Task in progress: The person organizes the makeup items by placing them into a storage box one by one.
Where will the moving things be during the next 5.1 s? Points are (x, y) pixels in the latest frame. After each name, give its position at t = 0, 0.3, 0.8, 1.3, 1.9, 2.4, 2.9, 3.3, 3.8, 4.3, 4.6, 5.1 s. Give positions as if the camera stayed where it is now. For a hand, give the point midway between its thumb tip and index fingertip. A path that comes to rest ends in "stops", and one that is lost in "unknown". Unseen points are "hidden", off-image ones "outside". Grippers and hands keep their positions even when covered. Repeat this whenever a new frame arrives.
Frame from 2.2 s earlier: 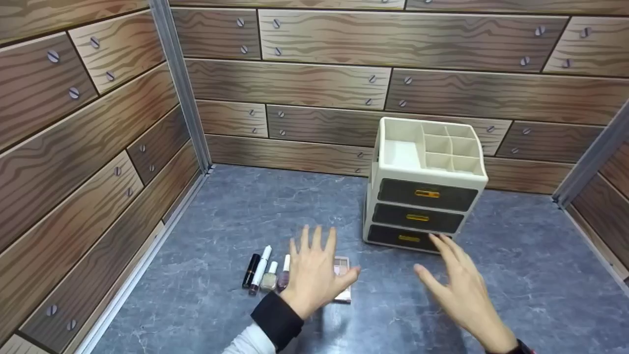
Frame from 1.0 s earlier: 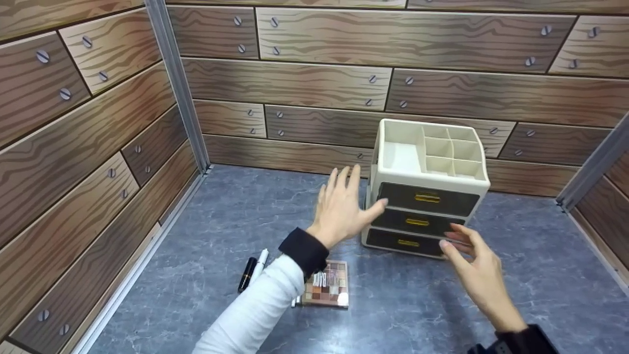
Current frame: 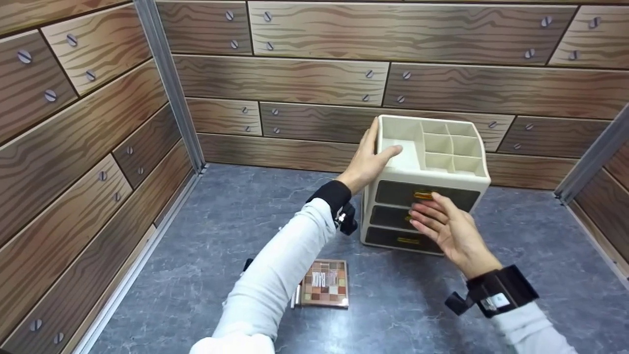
translucent gray drawer with gold handle: (427, 196) (427, 196) (427, 195) (428, 197) (429, 203) (430, 208) (431, 214) (430, 219) (431, 226) (438, 225) (435, 224) (432, 224)
left hand: (394, 138) (393, 146) stops
right hand: (434, 203) (433, 199) (432, 199) (434, 202) (436, 211) (437, 219) (438, 228) (439, 237) (437, 253) (450, 251) (446, 251) (441, 251)

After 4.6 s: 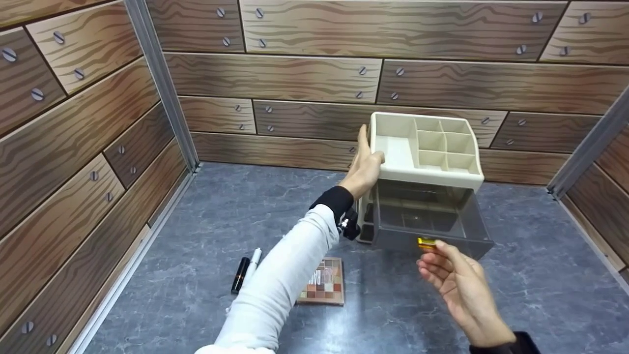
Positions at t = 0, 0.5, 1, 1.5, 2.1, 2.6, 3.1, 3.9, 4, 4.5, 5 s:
black lipstick tube: (240, 275) (240, 275) (240, 275) (240, 275) (240, 275) (240, 275) (240, 275) (240, 276) (240, 275) (239, 275) (242, 261)
left hand: (379, 147) (382, 145) (379, 144) (377, 151) (345, 186) (314, 208) (271, 232) (256, 265) (256, 265) (255, 265) (258, 254)

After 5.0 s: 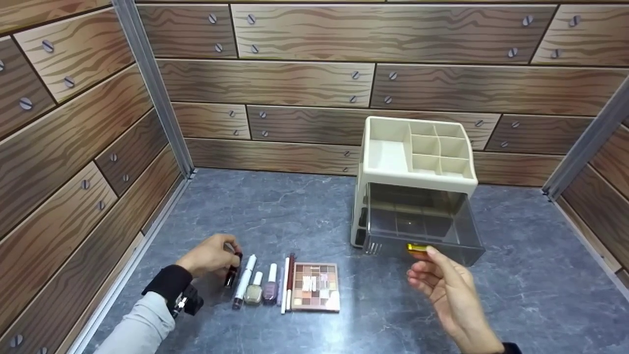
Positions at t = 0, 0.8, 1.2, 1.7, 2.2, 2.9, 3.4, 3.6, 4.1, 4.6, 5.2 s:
black lipstick tube: (233, 270) (253, 254) (267, 247) (288, 233) (311, 222) (348, 213) (373, 209) (381, 207) (394, 206) (404, 211) (415, 222)
left hand: (253, 261) (272, 245) (284, 237) (305, 222) (326, 213) (361, 204) (383, 198) (391, 196) (404, 197) (415, 201) (427, 212)

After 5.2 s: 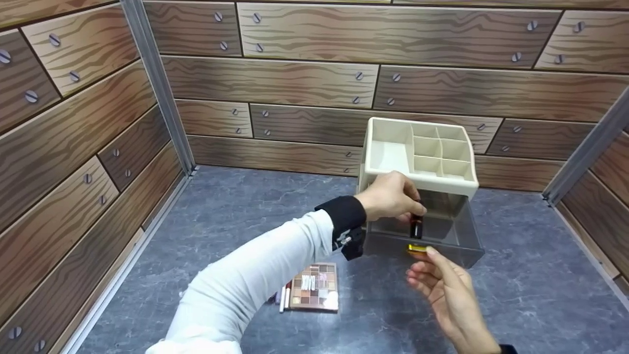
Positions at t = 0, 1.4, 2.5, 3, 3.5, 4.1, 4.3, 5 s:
left hand: (428, 213) (429, 213) (350, 202) (303, 217) (278, 239) (259, 259) (260, 265) (255, 275)

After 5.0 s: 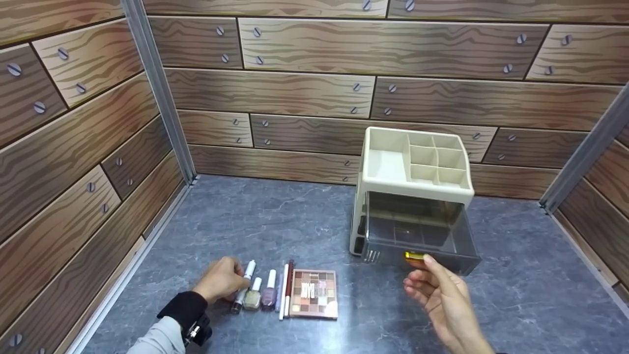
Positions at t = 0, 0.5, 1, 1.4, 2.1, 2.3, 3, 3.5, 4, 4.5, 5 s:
white makeup pen: (243, 286) (240, 282) (249, 269) (255, 260) (269, 244) (271, 243) (298, 223) (326, 220) (359, 216) (382, 212) (397, 214)
left hand: (255, 283) (252, 279) (260, 265) (268, 258) (281, 244) (284, 242) (311, 222) (339, 219) (370, 214) (392, 214) (407, 217)

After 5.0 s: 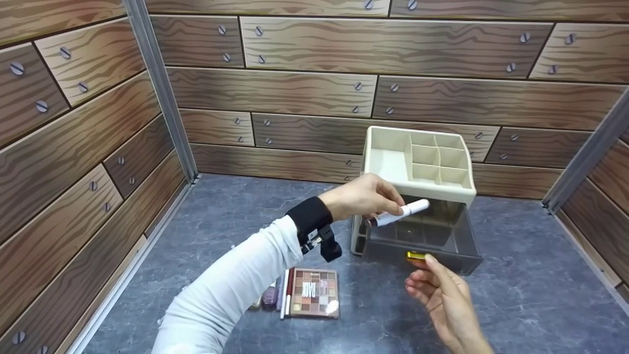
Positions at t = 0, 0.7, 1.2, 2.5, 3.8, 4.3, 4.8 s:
white makeup pen: (399, 213) (408, 238) stops
left hand: (409, 217) (419, 221) (413, 216) (328, 217) (279, 277) (271, 288) (268, 293)

